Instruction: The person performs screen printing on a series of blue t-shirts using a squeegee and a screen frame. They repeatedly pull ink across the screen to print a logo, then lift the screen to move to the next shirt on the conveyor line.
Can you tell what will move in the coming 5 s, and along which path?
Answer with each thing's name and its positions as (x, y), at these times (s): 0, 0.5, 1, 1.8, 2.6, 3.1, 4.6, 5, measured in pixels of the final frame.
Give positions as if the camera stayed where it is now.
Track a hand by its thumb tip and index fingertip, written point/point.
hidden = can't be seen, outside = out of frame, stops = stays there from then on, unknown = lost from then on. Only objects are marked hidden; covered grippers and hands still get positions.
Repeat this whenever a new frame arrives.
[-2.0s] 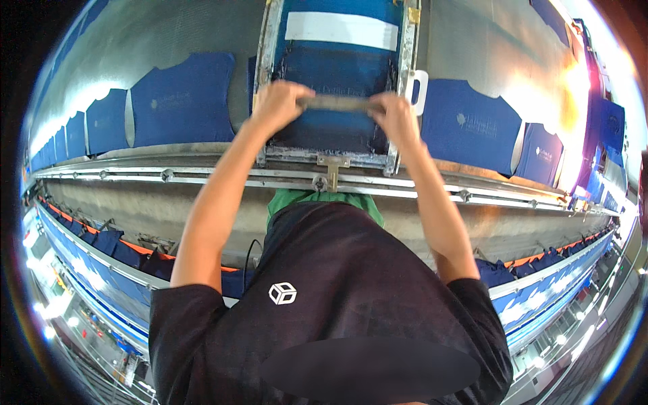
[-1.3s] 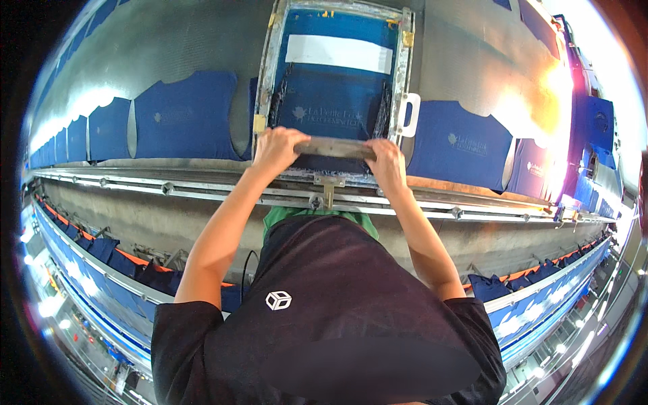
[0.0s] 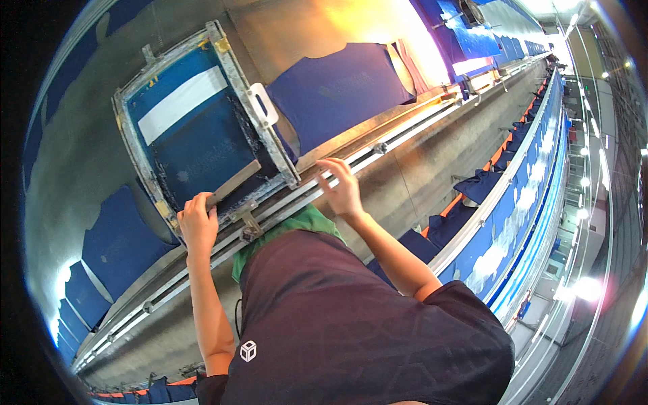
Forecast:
squeegee with wooden handle: (229, 186) (219, 195) (205, 217) (193, 244) (199, 219) (216, 220) (361, 82) (355, 77)
metal screen printing frame with blue mesh: (197, 137) (197, 137) (197, 137) (197, 137) (198, 127) (178, 136) (343, 65) (343, 78)
left hand: (212, 210)/(209, 197) (203, 218)/(201, 199) (191, 237)/(190, 219) (183, 249)/(178, 234) (188, 238)/(184, 222) (205, 241)/(200, 221) (344, 110)/(349, 89) (340, 95)/(338, 82)
right hand: (319, 177)/(321, 161) (461, 126)/(455, 127) (473, 109)/(468, 112) (351, 232)/(348, 233) (243, 116)/(248, 100) (232, 93)/(230, 90) (390, 44)/(386, 42) (386, 44)/(382, 42)

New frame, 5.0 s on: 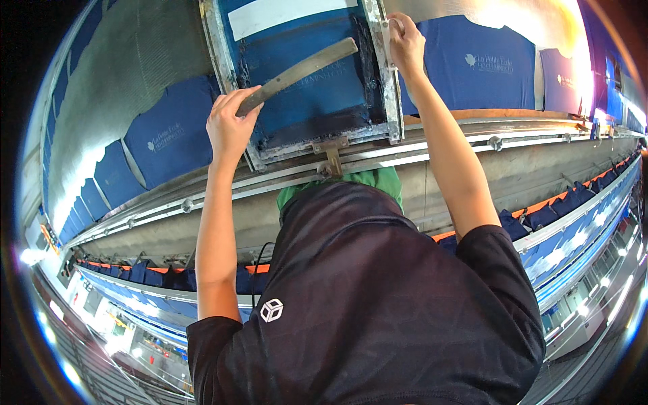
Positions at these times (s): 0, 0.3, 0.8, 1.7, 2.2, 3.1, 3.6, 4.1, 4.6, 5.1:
squeegee with wooden handle: (295, 74) (298, 59) (318, 90) (316, 129) (312, 88) (310, 100) (309, 114) (283, 111) (273, 114) (279, 89)
metal screen printing frame with blue mesh: (304, 63) (305, 60) (305, 60) (305, 60) (305, 60) (299, 43) (274, 55) (292, 41) (277, 48) (271, 55)
left hand: (259, 103)/(258, 86) (259, 84)/(256, 68) (268, 109)/(281, 91) (273, 151)/(279, 133) (310, 108)/(287, 96) (302, 117)/(308, 98) (283, 125)/(268, 113) (277, 126)/(279, 111) (247, 131)/(250, 116) (244, 111)/(251, 95)
right hand: (391, 18)/(391, 13) (381, 18)/(383, 5) (364, 90)/(357, 75) (359, 124)/(354, 115) (328, 106)/(347, 84) outside outside (362, 22)/(359, 20) (326, 31)/(324, 28) (337, 27)/(339, 24)

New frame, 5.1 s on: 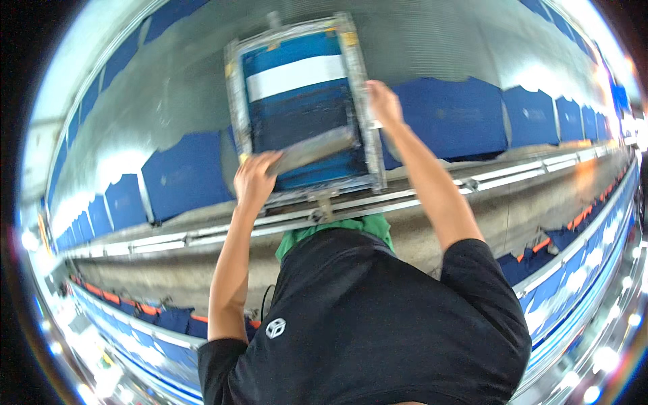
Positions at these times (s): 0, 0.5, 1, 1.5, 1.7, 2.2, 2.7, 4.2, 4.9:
squeegee with wooden handle: (309, 151) (299, 98) (313, 197) (305, 124) (311, 155) (314, 160) (304, 100) (305, 114) (206, 200)
metal screen printing frame with blue mesh: (302, 111) (290, 120) (290, 120) (290, 120) (290, 120) (290, 120) (290, 120) (302, 110) (180, 157)
left hand: (270, 173)/(279, 155) (267, 115)/(273, 102) (278, 212)/(289, 194) (279, 143)/(275, 130) (283, 167)/(281, 156) (285, 169)/(285, 161) (276, 117)/(271, 106) (284, 129)/(293, 113) (197, 215)/(192, 203)
right hand: (367, 86)/(366, 83) (329, 101)/(329, 89) (354, 198)/(343, 182) (332, 125)/(337, 112) (337, 151)/(341, 138) (339, 152)/(341, 141) (331, 100)/(336, 86) (370, 70)/(372, 73) (240, 102)/(251, 104)

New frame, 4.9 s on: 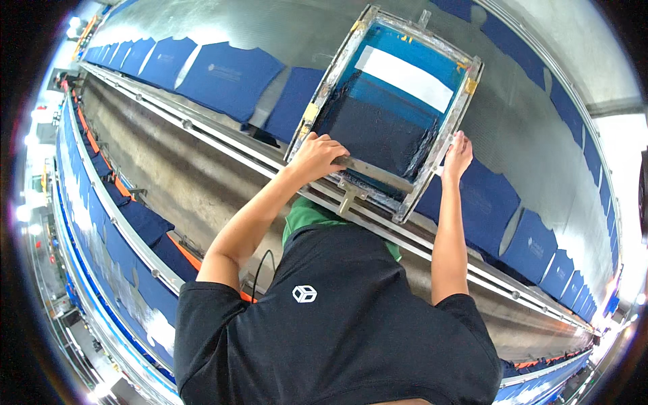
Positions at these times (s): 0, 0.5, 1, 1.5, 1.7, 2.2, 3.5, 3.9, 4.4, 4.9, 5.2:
squeegee with wooden handle: (369, 170) (346, 143) (370, 107) (328, 179) (363, 115) (355, 132) (354, 119) (370, 103) (279, 132) (211, 102) (234, 65)
metal screen printing frame with blue mesh: (388, 113) (359, 100) (356, 103) (356, 103) (356, 103) (356, 103) (356, 103) (362, 103) (305, 79) (232, 54) (239, 58)
left hand: (340, 171)/(346, 157) (312, 135)/(329, 128) (338, 101)/(352, 94) (288, 161)/(310, 157) (329, 108)/(336, 98) (326, 121)/(331, 114) (343, 118)/(341, 103) (343, 103)/(357, 93) (258, 138)/(271, 123) (191, 105)/(202, 95) (212, 67)/(222, 61)
right hand: (460, 132)/(455, 136) (429, 123)/(431, 126) (393, 127)/(399, 117) (359, 204)/(360, 184) (385, 135)/(396, 127) (376, 148)/(386, 140) (397, 113)/(400, 113) (427, 124)/(429, 124) (392, 91)/(394, 93) (290, 57)/(295, 58) (291, 61)/(300, 63)

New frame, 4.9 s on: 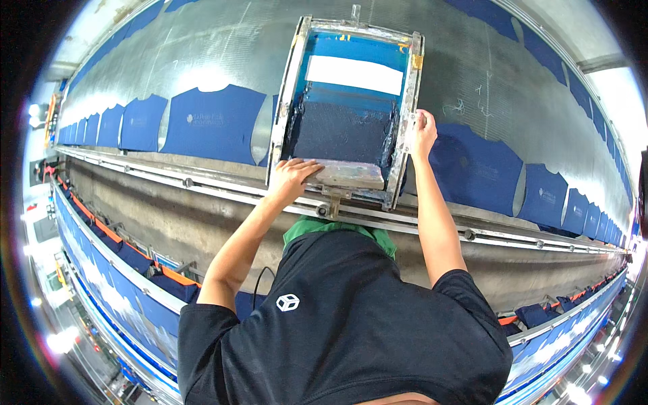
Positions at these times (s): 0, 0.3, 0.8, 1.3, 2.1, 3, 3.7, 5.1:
squeegee with wooden handle: (339, 173) (355, 124) (357, 126) (341, 183) (356, 96) (349, 154) (335, 143) (241, 154)
metal screen printing frame with blue mesh: (346, 109) (348, 112) (346, 113) (346, 113) (346, 113) (346, 113) (346, 113) (248, 101)
left hand: (306, 181)/(321, 165) (319, 127)/(331, 117) (323, 125)/(335, 116) (304, 174)/(316, 168) (329, 102)/(328, 91) (344, 161)/(326, 143) (325, 152)/(314, 136) (227, 163)/(227, 146)
right hand: (421, 112)/(420, 111) (420, 115)/(422, 115) (384, 142)/(384, 127) (374, 192)/(373, 177) (380, 110)/(389, 99) (363, 165)/(374, 150) (349, 153)/(355, 132) (322, 86)/(327, 87)

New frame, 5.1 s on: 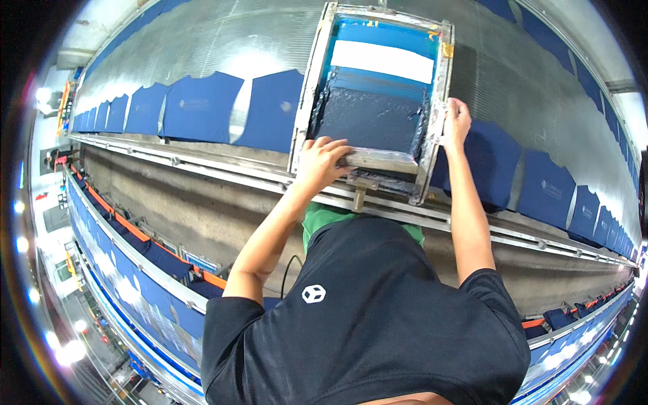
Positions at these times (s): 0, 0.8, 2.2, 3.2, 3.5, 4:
squeegee with wooden handle: (371, 160) (330, 75) (319, 130) (315, 131) (319, 118) (325, 95)
metal screen printing frame with blue mesh: (375, 99) (320, 90) (320, 90) (320, 90) (320, 90) (325, 91)
left hand: (349, 168)/(350, 148) (298, 78)/(308, 71) (290, 129)/(295, 119) (309, 141)/(295, 126) (309, 122)/(303, 106) (295, 99)/(310, 88)
right hand: (452, 100)/(451, 101) (361, 90)/(372, 70) (347, 138)/(352, 127) (321, 137)/(341, 126) (336, 106)/(346, 106) (394, 87)/(396, 87)

